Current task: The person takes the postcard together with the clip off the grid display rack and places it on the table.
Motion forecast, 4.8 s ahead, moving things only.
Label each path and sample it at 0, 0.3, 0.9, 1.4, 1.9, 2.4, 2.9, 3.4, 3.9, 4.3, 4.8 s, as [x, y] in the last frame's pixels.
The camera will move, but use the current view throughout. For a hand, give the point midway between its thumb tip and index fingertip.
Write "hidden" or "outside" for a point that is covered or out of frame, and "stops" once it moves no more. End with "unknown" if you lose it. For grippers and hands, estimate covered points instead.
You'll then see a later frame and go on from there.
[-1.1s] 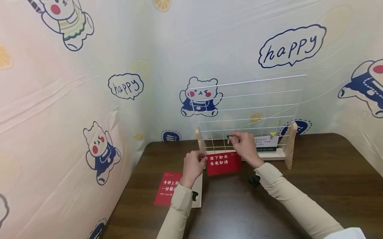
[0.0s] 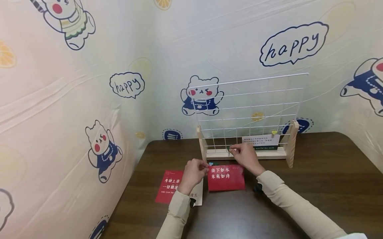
wooden clip with dark green top: [229, 151] [228, 157] [226, 160] [225, 161] [223, 163] [222, 164] [221, 165] stops
right hand: [224, 149] [223, 154] [221, 157] [220, 159] [219, 161] stops

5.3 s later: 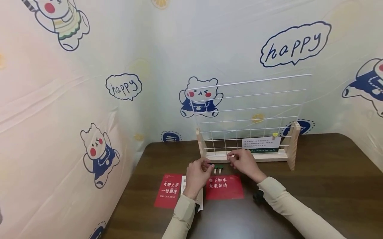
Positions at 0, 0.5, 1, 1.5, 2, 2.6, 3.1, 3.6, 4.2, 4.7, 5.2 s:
left hand: [206, 164] [209, 155] [219, 152] [227, 151] [232, 146] [237, 145] [241, 145] [241, 144] stops
right hand: [222, 158] [224, 154] [231, 151] [237, 147] [243, 142] [254, 137] [261, 135] [266, 134] stops

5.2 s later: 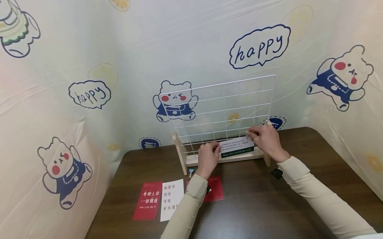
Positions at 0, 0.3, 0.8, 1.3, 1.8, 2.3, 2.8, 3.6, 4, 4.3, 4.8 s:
white postcard with green stripe: [237, 147] [235, 149] [237, 154] [239, 163] [241, 171] [243, 177] [245, 180] stops
wooden clip with yellow heart: [248, 133] [248, 134] [249, 136] [250, 140] [249, 147] [248, 152] [246, 158] [244, 162] stops
left hand: [216, 145] [213, 148] [214, 153] [217, 161] [218, 167] [219, 173] [221, 175] [220, 169] [219, 169] [219, 169] [220, 172]
right hand: [243, 132] [244, 132] [244, 134] [245, 137] [245, 144] [244, 150] [241, 155] [239, 160] stops

